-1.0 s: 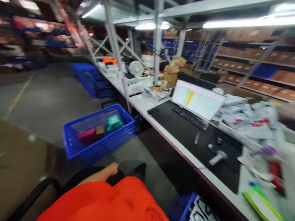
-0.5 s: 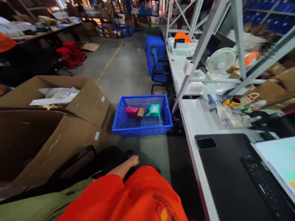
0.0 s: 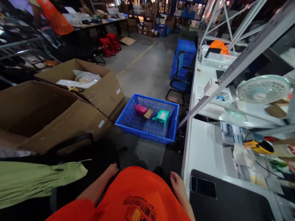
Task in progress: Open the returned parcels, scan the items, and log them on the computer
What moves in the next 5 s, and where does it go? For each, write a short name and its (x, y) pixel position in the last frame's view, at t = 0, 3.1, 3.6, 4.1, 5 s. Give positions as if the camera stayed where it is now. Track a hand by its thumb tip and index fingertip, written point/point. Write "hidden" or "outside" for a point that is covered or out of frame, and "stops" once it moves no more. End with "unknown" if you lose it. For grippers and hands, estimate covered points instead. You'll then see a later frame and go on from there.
pink plastic mailer bag: (141, 110) hidden hidden (179, 121) hidden
green plastic mailer bag: (162, 117) (148, 125) (168, 104) (210, 147) (209, 122)
small brown cardboard box: (148, 114) (148, 114) (167, 109) (232, 178) (194, 113)
right hand: (171, 176)/(168, 171) (150, 113)/(153, 113) (171, 117)/(181, 110) (241, 195)/(235, 178) (203, 125)/(202, 115)

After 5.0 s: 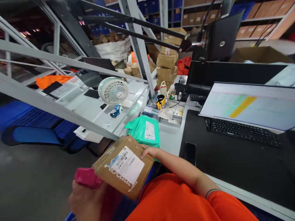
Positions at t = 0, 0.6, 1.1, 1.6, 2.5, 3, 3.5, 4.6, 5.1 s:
pink plastic mailer bag: hidden hidden (189, 148) (219, 150) (235, 160) (223, 158) (214, 157) stops
small brown cardboard box: (124, 166) (161, 156) (265, 177) (276, 174) (276, 173) (276, 173) (276, 173) (262, 173) (265, 168)
right hand: (141, 159)/(131, 150) (176, 159)/(169, 145) (268, 178)/(254, 174) (278, 172)/(267, 169) (261, 146)/(258, 138) (279, 157)/(274, 150) outside outside unknown

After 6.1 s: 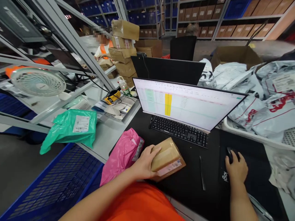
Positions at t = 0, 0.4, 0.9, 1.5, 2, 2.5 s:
small brown cardboard box: (166, 159) (162, 162) (162, 158) (160, 162) (155, 162) (160, 163)
slim black utility knife: (202, 173) (202, 173) (202, 173) (175, 156) (153, 160) (212, 181)
left hand: (157, 175)/(161, 148) (147, 167)/(166, 157) (149, 163)/(158, 157) (146, 170)/(154, 165) (146, 171)/(152, 168) (153, 166)/(159, 162)
right hand: (227, 156)/(232, 151) (228, 157)/(232, 151) (210, 167)/(215, 166) (179, 163)/(177, 154) (164, 165)/(158, 157) (214, 186)/(209, 177)

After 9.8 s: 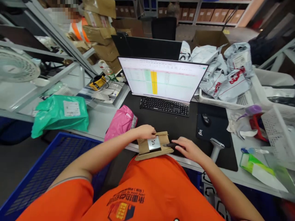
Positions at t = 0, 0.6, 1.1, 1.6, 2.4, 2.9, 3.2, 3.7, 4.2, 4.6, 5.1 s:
small brown cardboard box: (153, 145) (154, 148) (153, 149) (152, 147) (152, 146) (153, 145) (154, 144) (155, 144) (155, 140) (162, 145) (162, 145)
slim black utility knife: (171, 145) (147, 146) (147, 146) (146, 144) (146, 144) (186, 134) (185, 135) hidden hidden hidden hidden
pale mint-white product box: (153, 144) (153, 144) (153, 144) (153, 144) (153, 144) (153, 144) (153, 144) (154, 143) (155, 140) (169, 135) (169, 135)
left hand: (156, 137)/(153, 137) (154, 138)/(153, 139) (154, 137)/(154, 139) (154, 136)/(150, 137) (157, 136)/(152, 136) (156, 134)/(151, 134) (155, 132)/(156, 130) (139, 148)/(138, 135) (133, 145)/(131, 135) (131, 142)/(134, 141) (150, 137)/(147, 123)
right hand: (176, 147)/(170, 142) (152, 147)/(148, 143) (152, 146)/(149, 141) (153, 146)/(149, 140) (154, 146)/(150, 140) (188, 138)/(185, 134) (186, 138)/(184, 133) (164, 147)/(164, 143) (165, 146)/(164, 137) (178, 144)/(181, 128) (172, 164)/(163, 170)

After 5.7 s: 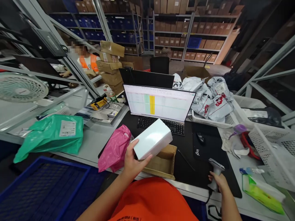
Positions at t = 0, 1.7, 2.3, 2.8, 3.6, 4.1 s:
gray handheld barcode scanner: (216, 171) hidden (216, 159) stops
pale mint-white product box: (153, 140) (146, 153) (143, 150) (143, 150) (141, 150) (139, 153)
left hand: (148, 153)/(136, 141) (141, 161)/(129, 150) (141, 155)/(131, 152) (143, 154)/(132, 150) (143, 155)/(132, 152) (140, 160)/(131, 156)

